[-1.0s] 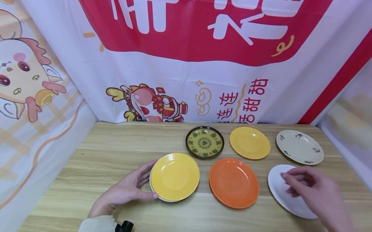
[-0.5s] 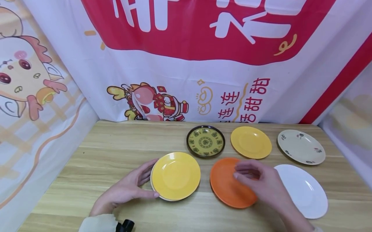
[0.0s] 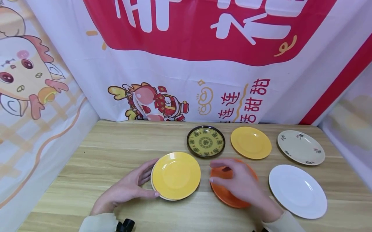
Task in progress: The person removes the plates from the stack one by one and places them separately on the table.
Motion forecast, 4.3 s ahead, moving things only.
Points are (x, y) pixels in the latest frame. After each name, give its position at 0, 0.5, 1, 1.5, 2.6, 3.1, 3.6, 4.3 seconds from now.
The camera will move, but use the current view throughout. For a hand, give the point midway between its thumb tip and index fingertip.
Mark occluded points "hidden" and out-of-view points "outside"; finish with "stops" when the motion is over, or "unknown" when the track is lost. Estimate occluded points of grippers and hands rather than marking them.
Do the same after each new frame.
right hand: (207, 170) (194, 176) (191, 175) (190, 175) stops

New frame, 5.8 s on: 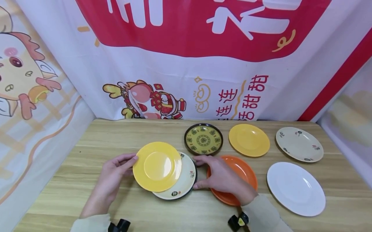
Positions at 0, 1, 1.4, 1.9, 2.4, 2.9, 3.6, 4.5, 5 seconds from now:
yellow plate: (157, 166) (147, 148) (146, 140) (150, 137) (152, 138) (153, 137) (155, 137) stops
left hand: (136, 156) (126, 148) (125, 145) (130, 142) (132, 142) (134, 140) (135, 138) (137, 141) (133, 137)

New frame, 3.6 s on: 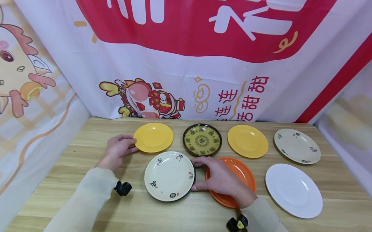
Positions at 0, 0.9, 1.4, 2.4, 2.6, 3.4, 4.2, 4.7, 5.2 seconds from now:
left hand: (133, 138) (134, 140) (130, 136) (138, 156) (140, 162) (148, 172) (146, 172) (144, 170) (141, 169)

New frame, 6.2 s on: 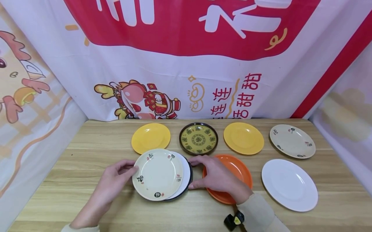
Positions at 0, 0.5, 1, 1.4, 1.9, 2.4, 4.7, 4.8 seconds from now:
cream plate with floral pattern: (158, 175) (155, 172) (153, 171) (148, 169) (135, 171) (116, 176) (108, 181) (108, 181)
left hand: (136, 165) (132, 165) (130, 167) (124, 166) (113, 170) (92, 177) (88, 181) (88, 181)

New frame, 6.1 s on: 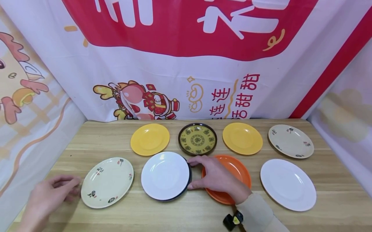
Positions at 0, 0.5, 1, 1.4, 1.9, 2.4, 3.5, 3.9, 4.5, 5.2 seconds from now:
plain white plate: (165, 175) (165, 175) (165, 175) (165, 175) (165, 175) (165, 176) (162, 176) (160, 177) (153, 168) (139, 159)
left hand: (78, 176) (92, 171) (118, 173) (133, 174) (139, 174) (141, 170) (141, 171) (136, 174) (128, 168) (114, 162)

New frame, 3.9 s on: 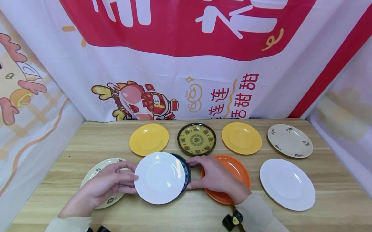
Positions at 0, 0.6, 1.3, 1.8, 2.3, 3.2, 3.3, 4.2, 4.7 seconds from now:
plain white plate: (159, 178) (152, 169) (138, 159) (127, 152) (116, 144) (104, 140) (103, 141) (100, 143) (100, 144)
left hand: (134, 174) (127, 169) (112, 162) unknown

